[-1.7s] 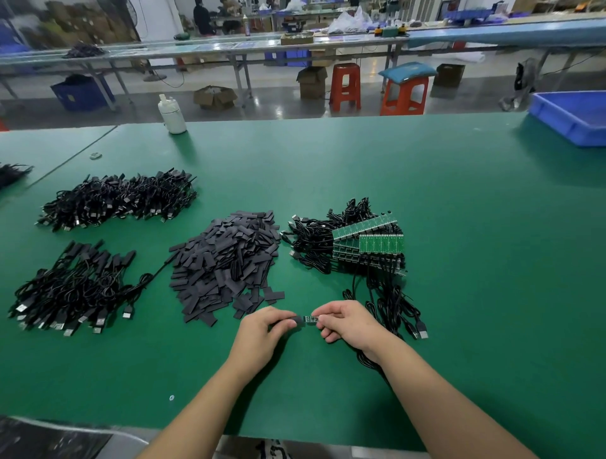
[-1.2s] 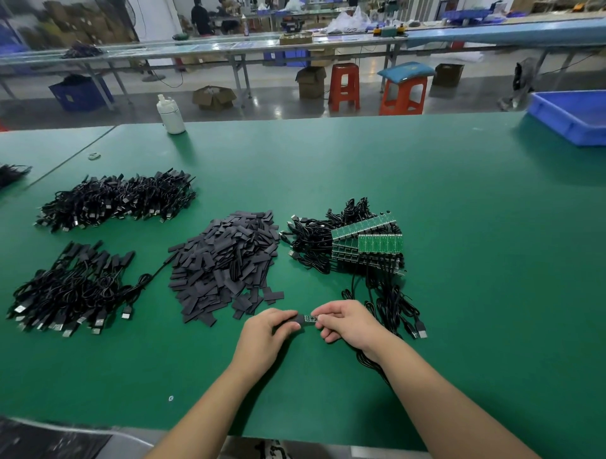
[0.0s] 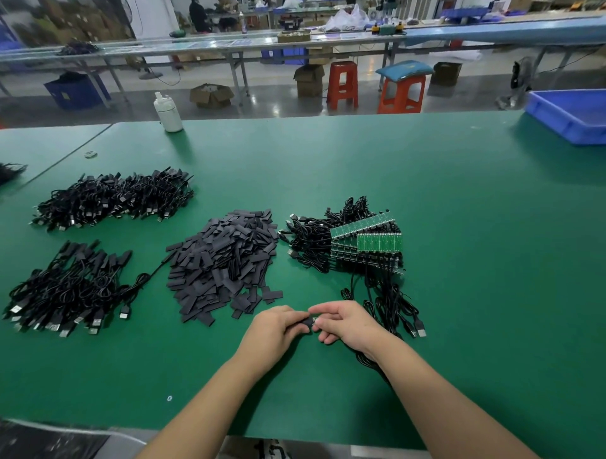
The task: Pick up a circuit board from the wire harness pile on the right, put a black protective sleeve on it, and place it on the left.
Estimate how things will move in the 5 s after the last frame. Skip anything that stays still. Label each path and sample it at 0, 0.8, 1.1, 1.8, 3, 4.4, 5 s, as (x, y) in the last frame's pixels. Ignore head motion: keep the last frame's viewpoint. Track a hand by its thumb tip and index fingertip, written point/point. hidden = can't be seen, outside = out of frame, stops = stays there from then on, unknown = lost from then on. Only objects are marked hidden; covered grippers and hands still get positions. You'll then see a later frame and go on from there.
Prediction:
black USB cable with small circuit board: (363, 356) (361, 356) (361, 356) (361, 358) (361, 360) (358, 354) (274, 329)
black protective sleeve: (305, 322) (304, 322) (306, 322) (306, 325) (315, 324) (305, 296) (295, 242)
left hand: (308, 325)/(312, 316) (307, 328)/(308, 314) (309, 327)/(312, 315) (310, 324)/(314, 314) (307, 325)/(313, 313) (303, 304)/(295, 276) (295, 303)/(301, 305)
right hand: (318, 324)/(309, 312) (317, 322)/(308, 313) (318, 322)/(308, 312) (319, 324)/(312, 310) (321, 323)/(311, 311) (314, 302)/(310, 303) (298, 261)/(289, 262)

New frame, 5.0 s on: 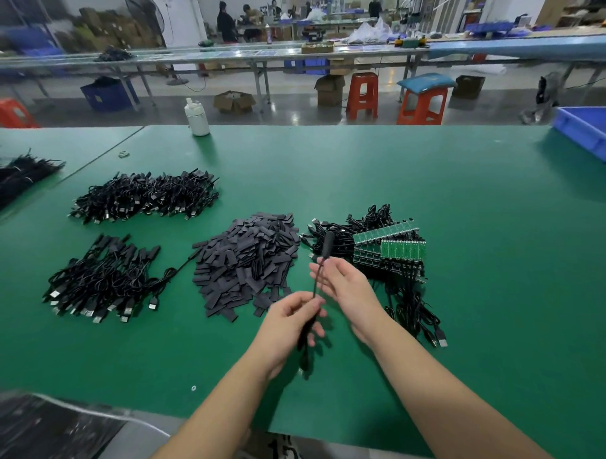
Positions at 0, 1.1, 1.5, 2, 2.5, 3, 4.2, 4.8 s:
black USB cable with small circuit board: (308, 324) (151, 281) (152, 273) (148, 274) (144, 290) stops
black protective sleeve: (328, 243) (174, 251) stops
black USB cable with small circuit board: hidden hidden hidden hidden hidden (380, 306) (361, 306) (365, 314)
left hand: (319, 304)/(324, 306) (154, 281)/(153, 284) (159, 289)/(154, 287) (167, 285)/(168, 267) (342, 251)/(349, 242) (383, 256)/(372, 267) (356, 254)/(342, 258) (331, 274)/(336, 266)
right hand: (323, 263)/(314, 264) (332, 321)/(336, 296) (333, 320)/(335, 296) (333, 319)/(335, 296) (387, 247)/(397, 227) (386, 246)/(385, 245) (355, 260)/(329, 297) (343, 274)/(339, 284)

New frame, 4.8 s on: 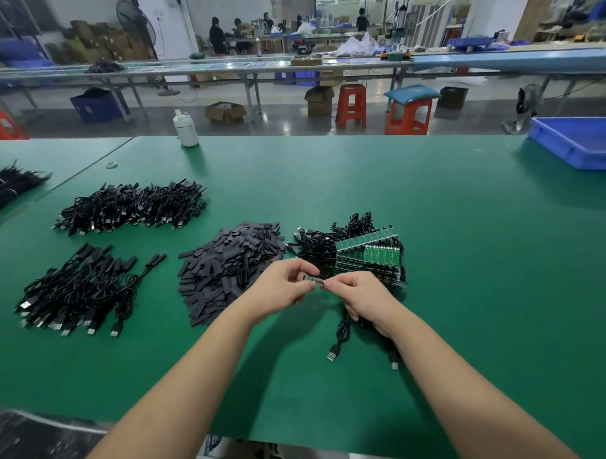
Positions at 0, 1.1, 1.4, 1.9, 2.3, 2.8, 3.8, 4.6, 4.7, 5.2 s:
black USB cable with small circuit board: (346, 320) (341, 334) (339, 335) (339, 337) stops
black protective sleeve: hidden (306, 316) (305, 319) (305, 320) (305, 325) (306, 324) (312, 328) (321, 328) (323, 327) (326, 326)
left hand: (312, 282)/(317, 273) (309, 321)/(313, 311) (300, 320)/(307, 314) (303, 324)/(309, 317) (310, 332)/(312, 319) (313, 328)/(312, 316) (317, 333)/(320, 319) (327, 329)/(328, 320) stops
right hand: (323, 281)/(320, 290) (334, 314)/(328, 323) (331, 317)/(326, 327) (332, 317)/(328, 329) (331, 319)/(328, 331) (332, 320)/(328, 332) (329, 323)/(325, 333) (328, 324)/(326, 335) (330, 324)/(333, 341) (333, 327)/(332, 329)

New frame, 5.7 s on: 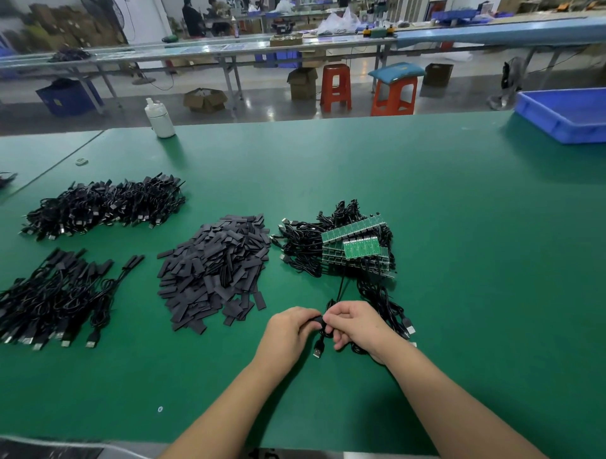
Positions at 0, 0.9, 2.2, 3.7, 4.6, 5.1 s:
black USB cable with small circuit board: (325, 333) (321, 337) (114, 301) stops
black protective sleeve: (317, 321) (316, 319) (135, 265) (126, 258) stops
black USB cable with small circuit board: hidden hidden hidden (335, 326) (324, 313) (336, 360)
left hand: (320, 321)/(321, 312) (305, 318)/(319, 302) (122, 315)/(119, 289) (346, 253)/(339, 269) (289, 244)/(291, 251) (153, 286)/(151, 284)
right hand: (324, 319)/(323, 323) (318, 321)/(315, 322) (305, 332)/(310, 333) (350, 243)/(349, 244) (298, 255)/(285, 270) (313, 289)/(307, 304)

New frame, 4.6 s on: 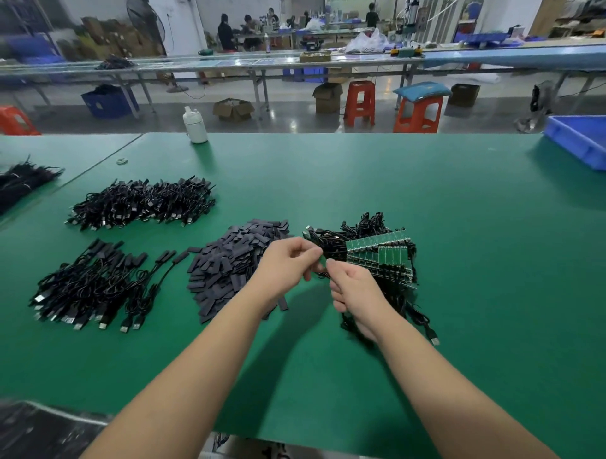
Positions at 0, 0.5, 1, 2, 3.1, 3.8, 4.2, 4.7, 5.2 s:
black USB cable with small circuit board: (348, 317) (354, 367) (353, 361) (355, 364) (379, 379) (388, 382) stops
black protective sleeve: hidden hidden hidden hidden (277, 289) (306, 323) (312, 326) (314, 332) (323, 335)
pile of black sleeves: (237, 265) (237, 265) (243, 269) (255, 269) stops
left hand: (319, 249)/(320, 256) (183, 280)/(181, 279) (195, 241)/(188, 240) (206, 277)/(198, 274) (277, 291)/(283, 288) (308, 325)/(313, 321) (312, 328)/(319, 322) (315, 335)/(322, 322) (326, 335)/(332, 326)
right hand: (326, 260)/(313, 273) (335, 295)/(328, 309) (333, 299)/(329, 316) (330, 298)/(321, 308) (335, 317)/(327, 314) (335, 325)/(329, 325) (337, 329)/(329, 325) (336, 331)/(328, 331) (334, 334)/(328, 332)

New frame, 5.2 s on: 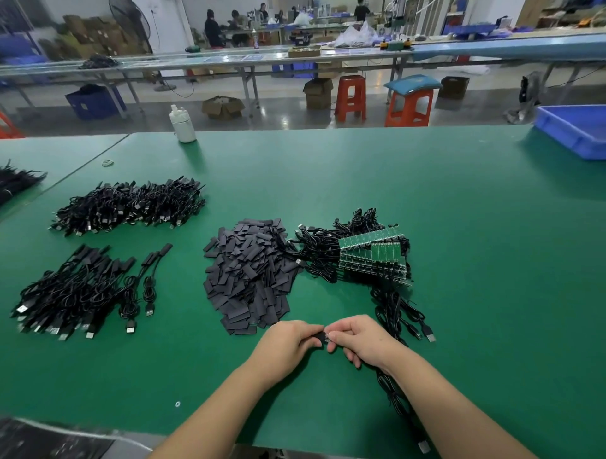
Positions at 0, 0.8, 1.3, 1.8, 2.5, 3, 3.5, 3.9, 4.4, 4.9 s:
black USB cable with small circuit board: (386, 382) (383, 380) (384, 381) (385, 382) (344, 353) (311, 349) (258, 327) (142, 294) (140, 303) (140, 303)
black protective sleeve: (318, 336) (322, 333) (324, 334) (329, 334) (328, 275) (333, 277) (297, 254) (151, 260) stops
green circuit board panel with cables: (385, 252) (385, 252) (385, 252) (385, 252) (385, 252) (385, 252) (385, 252) (385, 252) (380, 257) (372, 261)
left hand: (321, 336)/(327, 326) (320, 332)/(324, 326) (324, 333)/(328, 328) (321, 340)/(327, 325) (344, 331)/(351, 335) (323, 332)/(329, 339) (278, 309)/(283, 312) (171, 298)/(158, 282) (189, 295)/(193, 285) (362, 272)/(359, 280)
right hand: (329, 334)/(323, 332) (329, 334)/(324, 333) (329, 335)/(322, 336) (332, 338)/(321, 334) (324, 287)/(324, 284) (328, 282)/(328, 263) (330, 281)/(335, 253) (393, 258)/(407, 233) (386, 257)/(388, 260) (370, 265)/(376, 266)

